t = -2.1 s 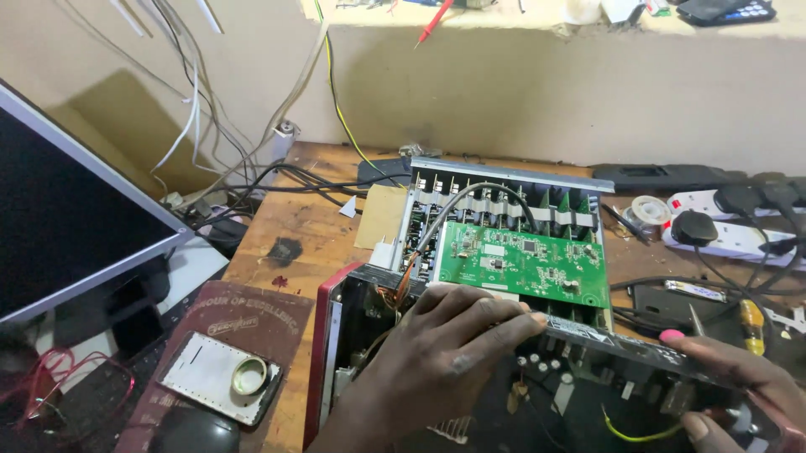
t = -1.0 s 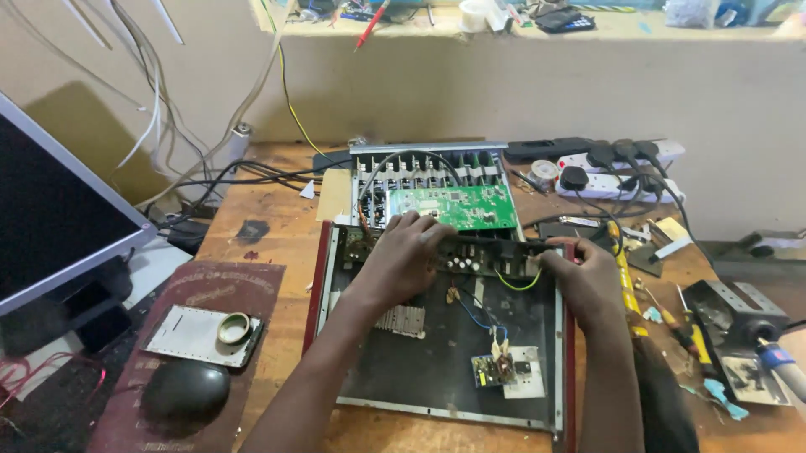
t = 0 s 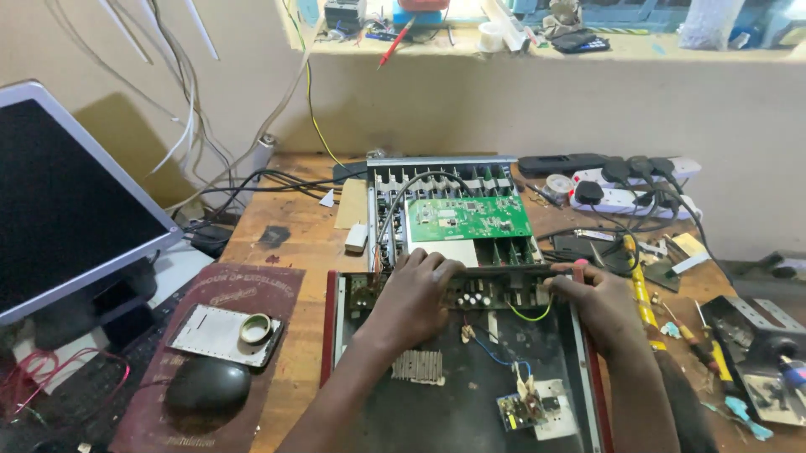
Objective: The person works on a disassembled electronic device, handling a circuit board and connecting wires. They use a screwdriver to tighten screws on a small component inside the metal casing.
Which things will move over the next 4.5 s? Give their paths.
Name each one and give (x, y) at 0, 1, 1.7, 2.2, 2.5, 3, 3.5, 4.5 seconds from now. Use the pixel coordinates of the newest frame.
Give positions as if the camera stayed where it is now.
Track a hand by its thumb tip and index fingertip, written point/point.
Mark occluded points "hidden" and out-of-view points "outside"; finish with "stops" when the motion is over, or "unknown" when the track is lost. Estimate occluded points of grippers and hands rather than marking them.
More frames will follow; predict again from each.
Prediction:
metal casing with red sides: (463, 367) (450, 365) (448, 364) (441, 361) stops
finned aluminium heatsink: (418, 366) (418, 366) (418, 366) (418, 366) (418, 352) (419, 356) (419, 347) (406, 352)
left hand: (435, 310)/(460, 272) (434, 302)/(451, 277) (431, 310)/(449, 275) (432, 314)/(435, 279) (424, 336)/(418, 316) (438, 352)/(424, 324) (444, 356)/(425, 318) (606, 339)/(602, 352)
right hand: (543, 289)/(549, 274) (526, 272)/(535, 268) (524, 262)/(534, 259) (522, 305)/(543, 272) (496, 297)/(500, 271) (495, 294)/(496, 272) (585, 285)/(587, 273) (633, 338)/(607, 322)

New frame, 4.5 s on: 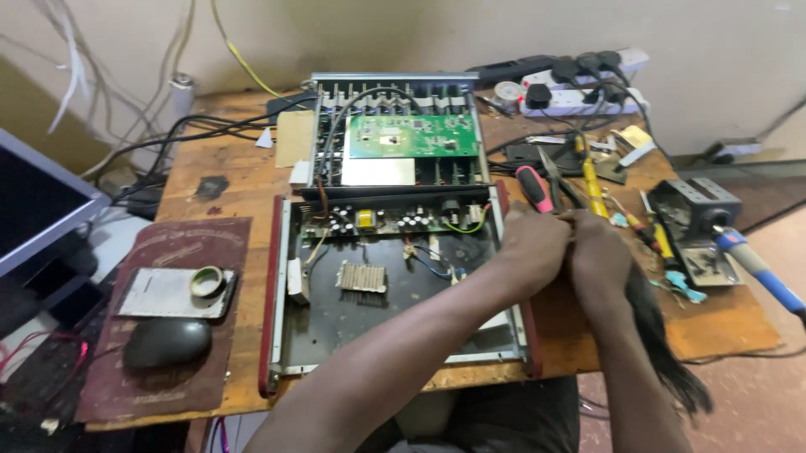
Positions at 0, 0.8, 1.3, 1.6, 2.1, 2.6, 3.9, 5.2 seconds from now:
pink-handled screwdriver: (540, 199) (530, 218) (493, 197) (500, 188) (507, 183) (503, 178) (447, 163) (435, 151)
small screw: hidden (449, 257) (431, 257) (435, 258) (440, 259) (440, 257) (446, 263) hidden
left hand: (556, 234)/(553, 247) (443, 262)/(449, 253) (423, 260)/(430, 254) (429, 261)/(431, 258) (436, 261)/(438, 259) (430, 254)/(433, 250) (445, 273)/(448, 256) (417, 228)/(409, 199)
right hand: (580, 229)/(557, 218) (500, 246)/(525, 209) (470, 239)/(483, 223) (473, 237)/(494, 217) (482, 235)/(501, 213) (486, 233)/(507, 212) (480, 192)/(489, 172) (455, 172)/(479, 156)

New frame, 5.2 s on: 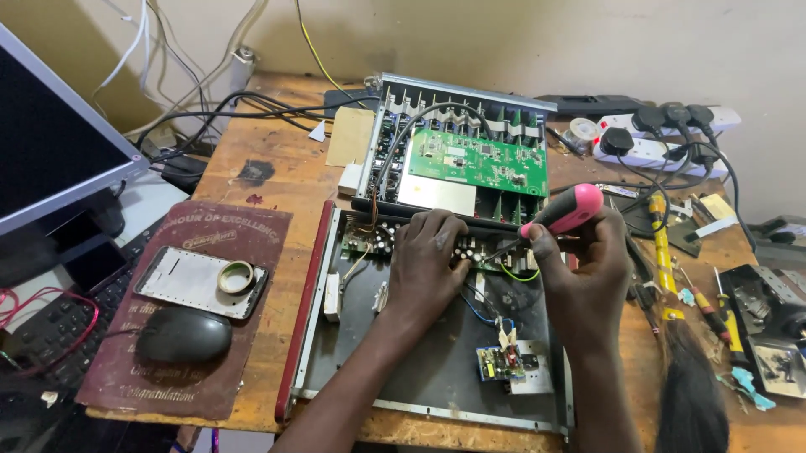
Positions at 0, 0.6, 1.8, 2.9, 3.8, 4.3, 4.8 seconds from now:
pink-handled screwdriver: (544, 224) (537, 226) (521, 221) (544, 216) (526, 223) (535, 216) (522, 215)
left hand: (464, 269)/(464, 238) (465, 267)/(464, 240) (512, 267)/(505, 238) (499, 259)/(514, 245) (504, 260)/(505, 252) (503, 260)/(513, 254) (487, 272)/(499, 230)
right hand: (535, 230)/(567, 218) (517, 232)/(569, 218) (475, 205)/(524, 199) (511, 199)/(546, 204) (517, 236)/(516, 176) (502, 202)/(532, 194) (519, 230)/(512, 173)

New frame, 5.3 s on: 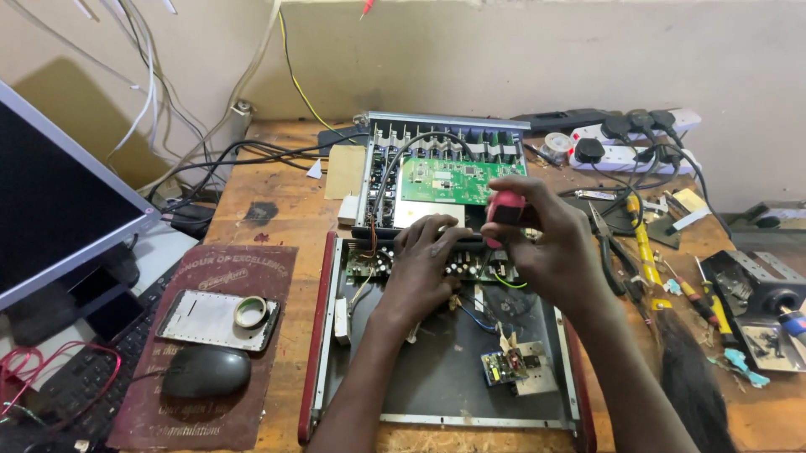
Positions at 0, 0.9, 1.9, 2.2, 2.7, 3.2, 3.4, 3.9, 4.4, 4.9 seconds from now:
pink-handled screwdriver: (501, 219) (511, 245) (505, 237) (516, 232) (497, 242) (496, 240) (498, 238) (500, 242) (509, 239) (495, 230)
left hand: (458, 286)/(468, 238) (503, 269)/(496, 270) (501, 260)/(509, 259) (499, 264)/(513, 261) (497, 262)/(504, 266) (498, 265)/(508, 262) (500, 265)/(512, 262) (494, 264)/(506, 264) (496, 264)/(509, 267) (489, 261)/(501, 265)
right hand: (484, 227)/(488, 181) (483, 213)/(470, 220) (530, 149)/(503, 200) (504, 172)/(489, 206) (527, 163)/(499, 188) (479, 188)/(468, 187) (517, 156)/(506, 161) (484, 188)/(461, 192) (489, 200)/(471, 173) (509, 156)/(499, 145)

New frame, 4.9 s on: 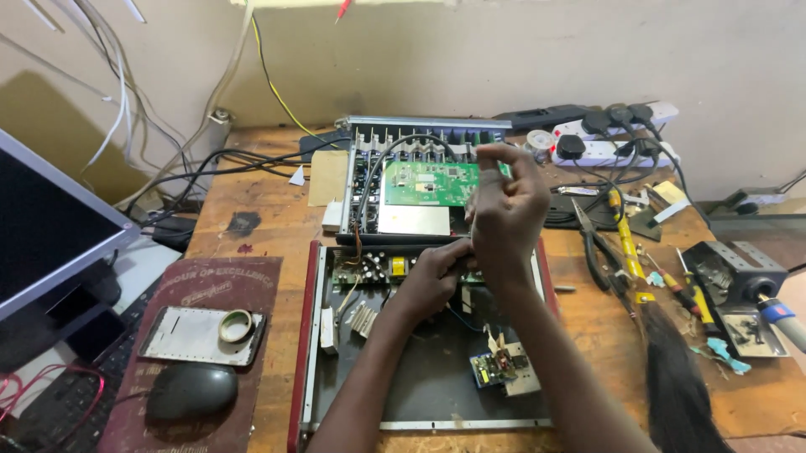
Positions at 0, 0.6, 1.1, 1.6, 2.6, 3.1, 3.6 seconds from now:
pink-handled screwdriver: (477, 233) (479, 231) (476, 231) (492, 213) (563, 267) (566, 279) (563, 283)
small circuit board on metal plate: (504, 367) (504, 367) (504, 367) (504, 367) (507, 369) (459, 342) (489, 309)
left hand: (475, 262)/(486, 266) (468, 266)/(488, 261) (471, 262)/(491, 263) (463, 267)/(484, 256) (532, 417)/(512, 333) (482, 385)/(462, 318) (504, 331)/(499, 289)
right hand: (487, 159)/(478, 148) (455, 175)/(454, 165) (428, 201)/(423, 172) (486, 161)/(483, 156) (550, 268)/(560, 254) (551, 278)/(565, 255) (550, 283)/(562, 261)

